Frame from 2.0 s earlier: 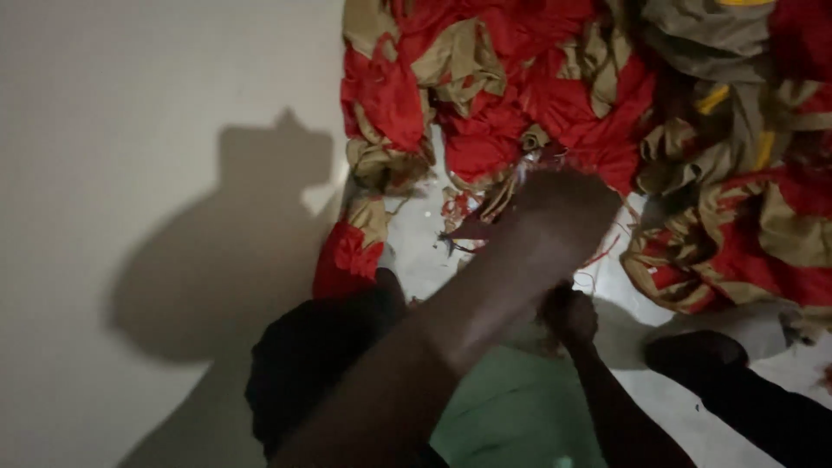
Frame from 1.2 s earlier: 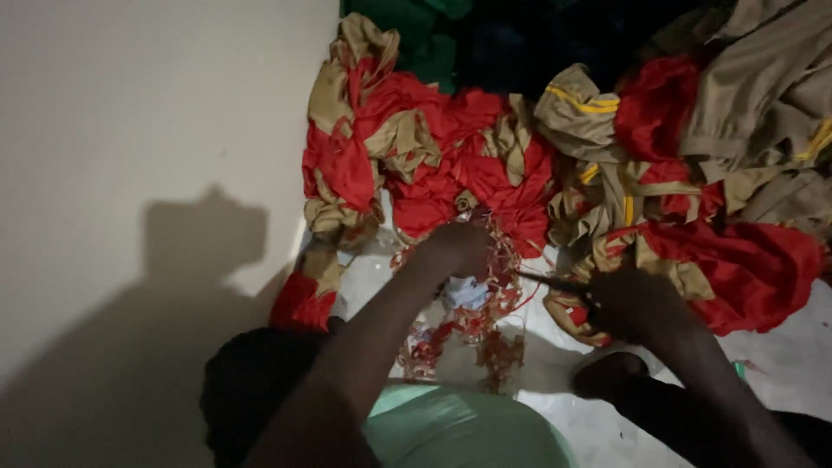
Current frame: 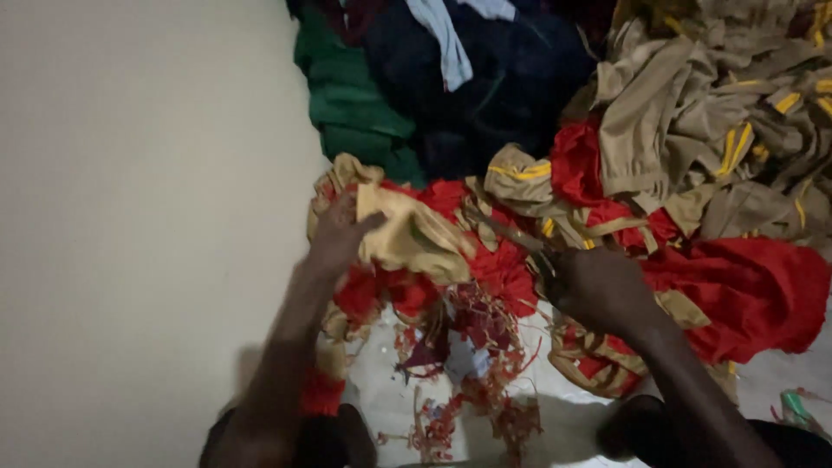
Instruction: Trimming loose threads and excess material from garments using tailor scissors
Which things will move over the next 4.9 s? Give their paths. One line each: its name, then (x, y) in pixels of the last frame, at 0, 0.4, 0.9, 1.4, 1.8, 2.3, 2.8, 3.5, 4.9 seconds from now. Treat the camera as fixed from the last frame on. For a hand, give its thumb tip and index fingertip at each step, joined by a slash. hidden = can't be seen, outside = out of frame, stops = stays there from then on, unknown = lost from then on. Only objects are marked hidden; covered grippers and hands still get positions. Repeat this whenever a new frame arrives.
large tailor scissors with black handles: (526, 242) (505, 218) (507, 184) (562, 175) (573, 159) (580, 161) (519, 196) (483, 217) (519, 187)
red garment with tan trim: (403, 254) (488, 335) (519, 324) (514, 319) (514, 311) (499, 305) (530, 309) (423, 256) (462, 300)
left hand: (385, 216)/(372, 204) (446, 248)/(437, 222) (489, 293)/(474, 245) (472, 294)/(478, 259) (468, 269)/(469, 271) (455, 271)/(449, 271) (478, 252)/(473, 273) (420, 222)/(399, 216) (453, 247)/(453, 257)
right hand: (548, 295)/(566, 285) (523, 285)/(525, 276) (506, 263)/(527, 255) (550, 241)/(556, 227) (568, 238)/(570, 223) (570, 244)/(576, 225) (511, 273)/(519, 259) (506, 285)/(511, 269) (546, 248)/(552, 229)

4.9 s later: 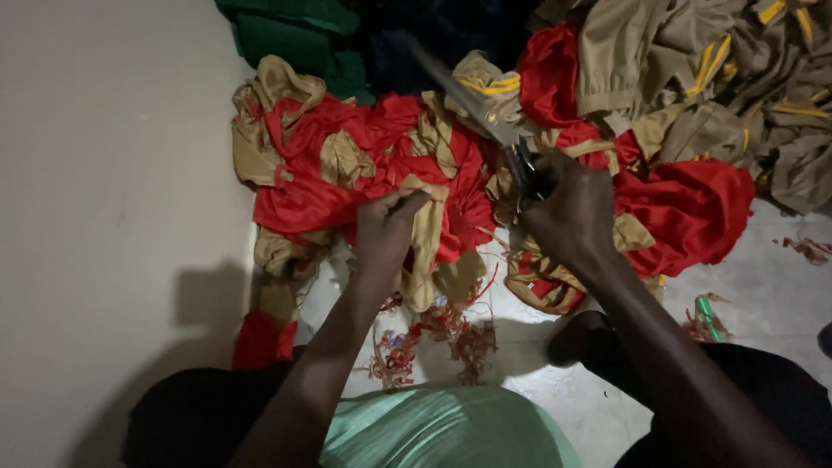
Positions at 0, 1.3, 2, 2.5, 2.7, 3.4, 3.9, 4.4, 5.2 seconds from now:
large tailor scissors with black handles: (497, 126) (465, 180) (467, 186) (465, 202) (463, 204) (476, 190) (465, 209) (482, 186) (466, 208)
red garment with tan trim: (435, 241) (387, 210) (391, 211) (386, 204) (387, 205) (382, 207) (372, 202) (405, 201) (364, 193)
left hand: (426, 194)/(426, 206) (372, 168)/(352, 156) (374, 167)/(356, 158) (356, 164)/(336, 154) (359, 166)/(337, 156) (356, 155)/(344, 156) (354, 155)/(341, 160) (420, 202)/(364, 136) (355, 143)/(300, 114)
right hand: (525, 193)/(531, 172) (520, 230)/(524, 211) (515, 234)/(525, 216) (498, 252)/(516, 238) (495, 258)/(514, 240) (500, 251)/(511, 240) (468, 276)/(505, 270) (477, 247)/(513, 246) (480, 275)/(515, 256)

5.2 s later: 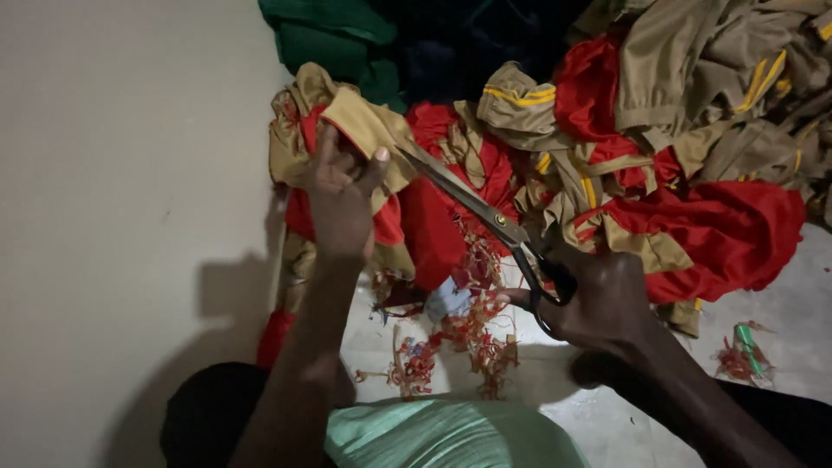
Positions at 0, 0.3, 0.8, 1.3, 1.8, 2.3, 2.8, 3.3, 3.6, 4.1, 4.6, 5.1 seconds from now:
large tailor scissors with black handles: (501, 222) (489, 226) (490, 224) (492, 218) (519, 163) (546, 150) (556, 137) (552, 144) (535, 149) (537, 146) (516, 199) (491, 209)
red garment with tan trim: (397, 202) (394, 211) (409, 214) (410, 225) (446, 225) (511, 280) (506, 282) (506, 261) (513, 279) (502, 268) (445, 254) (442, 253)
left hand: (392, 152)/(338, 121) (384, 155)/(336, 120) (389, 159)/(340, 132) (393, 170)/(371, 138) (482, 225)/(478, 205) (481, 236)/(467, 192) (462, 225)/(467, 220) (486, 219)/(488, 210) (488, 224)/(488, 192) (494, 243)/(487, 231) (389, 186)/(393, 180) (396, 177)/(395, 182)
right hand: (512, 292)/(549, 274) (502, 300)/(545, 285) (494, 297)/(541, 283) (514, 273)/(545, 260) (531, 249)/(545, 222) (541, 224)/(553, 214) (546, 217)/(560, 213) (563, 223)/(567, 212) (555, 221)/(561, 208) (556, 214)/(569, 204) (577, 247)/(584, 208) (545, 264)/(557, 238)

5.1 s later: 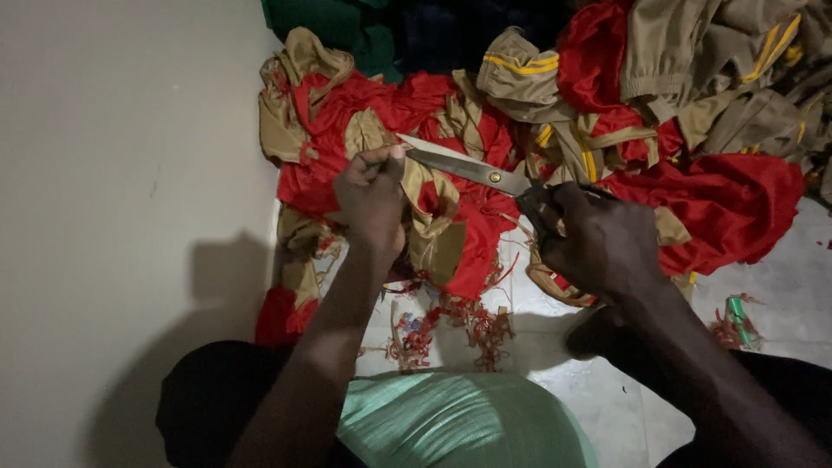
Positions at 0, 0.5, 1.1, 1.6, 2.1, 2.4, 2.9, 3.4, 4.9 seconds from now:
large tailor scissors with black handles: (495, 178) (483, 189) (489, 182) (493, 179) (500, 147) (531, 111) (623, 93) (601, 95) (499, 186)
red garment with tan trim: (445, 224) (439, 219) (436, 218) (438, 218) (465, 221) (508, 244) (523, 227) (520, 230) (437, 223)
left hand: (397, 145)/(396, 150) (383, 153)/(367, 156) (383, 145)/(366, 151) (390, 145)/(374, 147) (460, 170)/(438, 138) (502, 213)/(476, 158) (507, 231)/(512, 194) (514, 217)/(517, 209) (389, 138)/(392, 142)
right hand: (550, 234)/(563, 208) (505, 243)/(533, 232) (515, 236)/(532, 223) (509, 235)/(533, 226) (502, 225)/(532, 209) (519, 209)/(537, 194) (571, 168)/(594, 167) (573, 175)/(581, 170) (556, 245)/(560, 222)

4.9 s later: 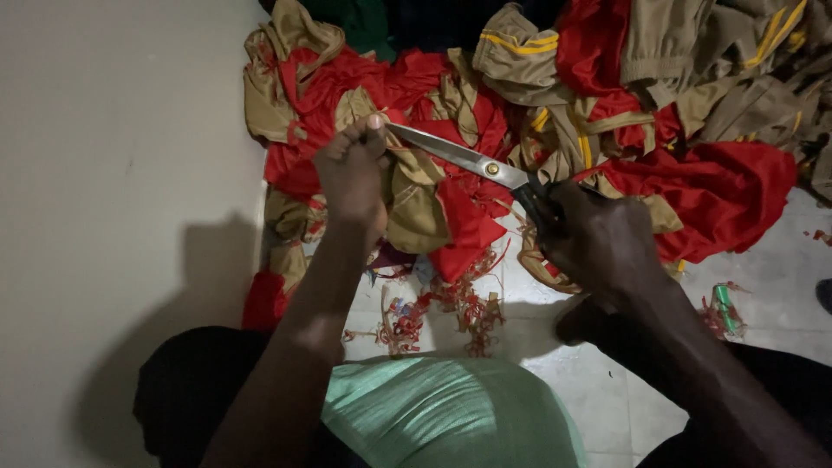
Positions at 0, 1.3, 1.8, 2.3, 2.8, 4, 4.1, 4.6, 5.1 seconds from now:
large tailor scissors with black handles: (493, 170) (526, 130) (618, 85) (646, 70) (504, 112) (486, 120) (491, 123) (576, 100) (578, 105)
red garment with tan trim: (429, 208) (486, 204) (510, 209) (523, 194) (480, 211) (473, 229) (473, 227) (481, 218) (489, 221)
left hand: (380, 117)/(383, 122) (494, 186)/(480, 137) (475, 197)/(475, 182) (495, 193)/(500, 166) (473, 167)/(469, 129) (477, 172)/(462, 130) (479, 167)/(462, 132) (491, 177)/(467, 134) (498, 198)/(478, 138)
right hand: (550, 232)/(555, 208) (534, 209)/(537, 193) (560, 166)/(571, 160) (592, 139)/(598, 147) (525, 205)/(525, 184) (481, 211)/(511, 191) (481, 207)/(512, 192) (521, 183)/(557, 179) (529, 188)/(559, 184)

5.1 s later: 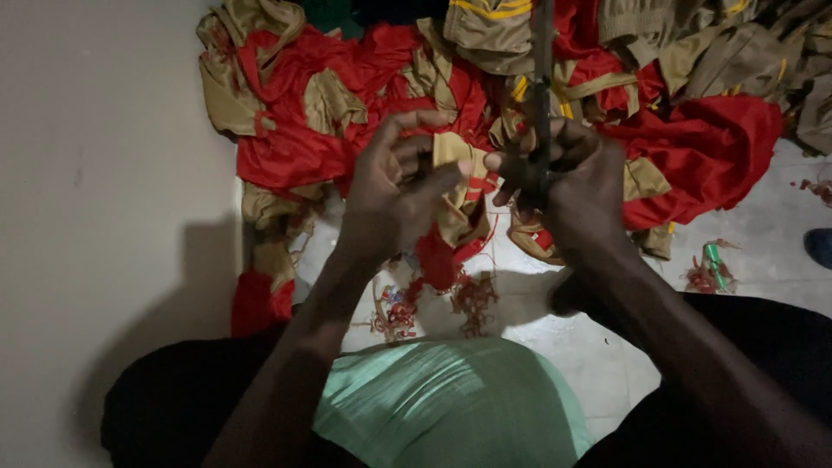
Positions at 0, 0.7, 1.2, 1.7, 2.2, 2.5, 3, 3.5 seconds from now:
large tailor scissors with black handles: (541, 72) (539, 75) (548, 72) (531, 82) (508, 82) (577, 58) (704, 46) (676, 50)
red garment with tan trim: (458, 202) (453, 207) (460, 205) (452, 197) (454, 197) (490, 204) (506, 159) (539, 154)
left hand: (464, 177)/(439, 115) (458, 162)/(425, 133) (472, 178)/(447, 123) (448, 154)/(430, 107) (483, 178)/(459, 117) (469, 238)/(465, 201) (394, 164)/(385, 143) (476, 194)/(471, 208)
right hand: (497, 165)/(528, 158) (499, 165)/(523, 153) (508, 166)/(536, 158) (489, 167)/(526, 165) (498, 163)/(503, 161) (559, 121)/(559, 110) (674, 76)/(658, 67) (645, 78)/(623, 71)

